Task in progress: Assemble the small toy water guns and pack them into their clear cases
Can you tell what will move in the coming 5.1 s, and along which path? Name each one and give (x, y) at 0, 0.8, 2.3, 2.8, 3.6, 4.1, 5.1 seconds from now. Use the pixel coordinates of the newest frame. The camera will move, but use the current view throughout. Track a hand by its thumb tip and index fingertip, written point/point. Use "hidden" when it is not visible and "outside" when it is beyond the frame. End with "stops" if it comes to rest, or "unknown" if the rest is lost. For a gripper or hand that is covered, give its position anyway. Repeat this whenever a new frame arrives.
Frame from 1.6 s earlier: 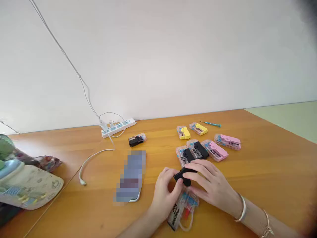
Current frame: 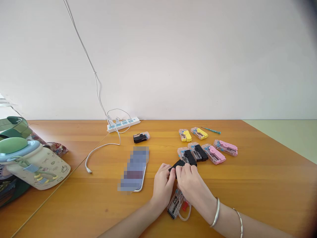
black water gun grip: (177, 167) (179, 164) (185, 184) (181, 182) (184, 182) (186, 184) (185, 185)
small round black cap: hidden hidden (188, 177) (188, 172) (186, 166) (187, 175) (190, 181)
left hand: (174, 167)/(171, 180) (175, 165)/(182, 175) (183, 176)/(189, 183) (179, 172)/(175, 183) (183, 174)/(190, 185) (186, 177)/(191, 182) (188, 184)/(191, 186)
right hand: (182, 174)/(182, 178) (192, 166)/(191, 171) (193, 178)/(189, 176) (187, 175)/(187, 177) (196, 171)/(189, 168) (193, 179)/(189, 180) (190, 180)/(195, 189)

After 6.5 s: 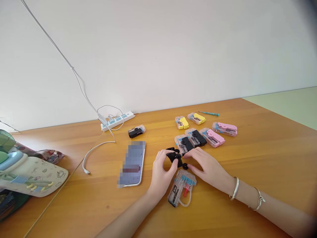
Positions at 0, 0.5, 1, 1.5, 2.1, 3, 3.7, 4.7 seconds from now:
black water gun grip: (174, 157) (178, 158) (186, 164) (185, 164) (185, 164) (188, 167) (187, 160) (199, 151)
clear water gun body with black tip: (181, 188) (181, 188) (181, 188) (181, 188) (181, 188) (181, 188) (181, 188) (178, 165)
small round black cap: (185, 166) (187, 166) (191, 159) (189, 159) (189, 159) (189, 162) hidden hidden
left hand: (175, 159)/(177, 157) (178, 163)/(181, 160) (186, 170)/(193, 170) (185, 167)/(191, 167) (185, 167)/(192, 168) (190, 171)/(196, 171) (183, 167)/(191, 163) (181, 160)/(179, 152)
right hand: (190, 164)/(185, 160) (191, 166)/(188, 167) (192, 156)/(189, 157) (192, 161)/(190, 158) (192, 160)/(190, 157) (195, 160)/(191, 165) (189, 167)/(184, 155) (196, 150)/(191, 144)

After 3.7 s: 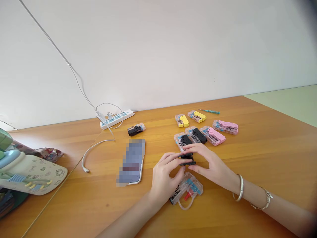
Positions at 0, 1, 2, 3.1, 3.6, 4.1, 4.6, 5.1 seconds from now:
black water gun grip: (187, 159) (200, 149) (191, 169) (193, 163) (182, 156) (180, 156) (178, 154) (172, 147)
clear water gun body with black tip: (186, 189) (177, 164) (177, 163) (183, 163) (176, 152) (174, 155) (171, 150) (166, 144)
left hand: (183, 166)/(191, 162) (181, 159)/(179, 151) (177, 158)/(176, 160) (184, 166)/(185, 168) (174, 156)/(170, 148) (173, 156)/(169, 141) (176, 160)/(184, 154) (173, 161)/(178, 155)
right hand: (188, 165)/(184, 153) (196, 149)/(191, 142) (186, 166)/(183, 165) (190, 160)/(185, 156) (189, 164)/(186, 149) (188, 165)/(179, 155) (187, 165)/(178, 154) (198, 142)/(192, 137)

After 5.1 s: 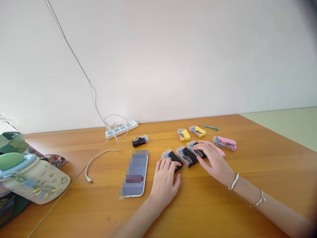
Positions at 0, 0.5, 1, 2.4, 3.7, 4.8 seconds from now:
yellow water gun grip: (201, 131) (198, 130) (197, 146) (198, 178) (204, 167) (189, 171)
clear water gun body with yellow tip: (196, 132) (194, 131) (191, 149) (188, 186) (188, 204) (189, 207)
small round yellow cap: hidden hidden hidden (198, 184) (202, 169) (193, 178)
left hand: (176, 174)/(181, 168) (178, 177)/(182, 168) (181, 174)/(182, 164) (187, 177)/(187, 174) (191, 190)/(190, 190) (188, 177)/(190, 181)
right hand: (199, 156)/(194, 151) (195, 134)/(198, 129) (196, 155)/(198, 142) (202, 181)/(190, 173) (206, 168)/(196, 160) (198, 174)/(196, 175)

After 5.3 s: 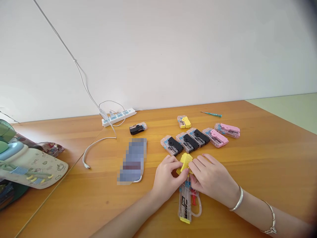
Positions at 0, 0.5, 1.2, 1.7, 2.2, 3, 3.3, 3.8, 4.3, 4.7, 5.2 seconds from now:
yellow water gun grip: (185, 163) (181, 160) (183, 155) (190, 160) (186, 167) (189, 174) (186, 163) (186, 161) (186, 163) (189, 165) (189, 167)
small round yellow cap: hidden hidden (187, 162) (188, 161) (189, 161) (193, 166) (191, 156) (192, 154) (193, 152) (193, 158) (194, 162)
left hand: (186, 168)/(181, 178) (182, 161)/(180, 173) (182, 161)/(185, 166) (184, 165)/(188, 166) (186, 166)/(189, 167) (189, 171)/(191, 175) (185, 164)/(190, 166) (184, 166)/(190, 165) (182, 167)/(191, 167) (181, 169)/(193, 170) (182, 170)/(194, 172)
right hand: (194, 169)/(195, 174) (191, 164)/(190, 167) (195, 157)/(190, 159) (195, 159)/(189, 158) (193, 162)/(189, 161) (198, 161)/(196, 168) (195, 155)/(192, 157) (189, 165)/(187, 163) (195, 154)/(195, 153) (193, 155)/(190, 157) (193, 157)/(191, 160)

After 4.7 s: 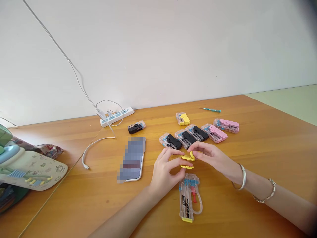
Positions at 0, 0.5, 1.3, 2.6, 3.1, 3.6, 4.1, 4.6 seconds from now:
small round yellow cap: (192, 155) (192, 158) (190, 154) (190, 157) (190, 157) (185, 156) (185, 155) hidden
left hand: (179, 166)/(191, 167) (180, 167)/(192, 168) (182, 163)/(190, 164) (183, 165)/(194, 165) (186, 166)/(193, 165) (181, 159)/(183, 160) (181, 159)/(184, 160) (185, 162)/(187, 162)
right hand: (191, 152)/(189, 154) (191, 154)/(189, 157) (192, 157)/(188, 155) (194, 158)/(190, 160) (195, 156)/(190, 161) (194, 152)/(190, 154) (191, 155)/(193, 156) (188, 159)/(190, 160)

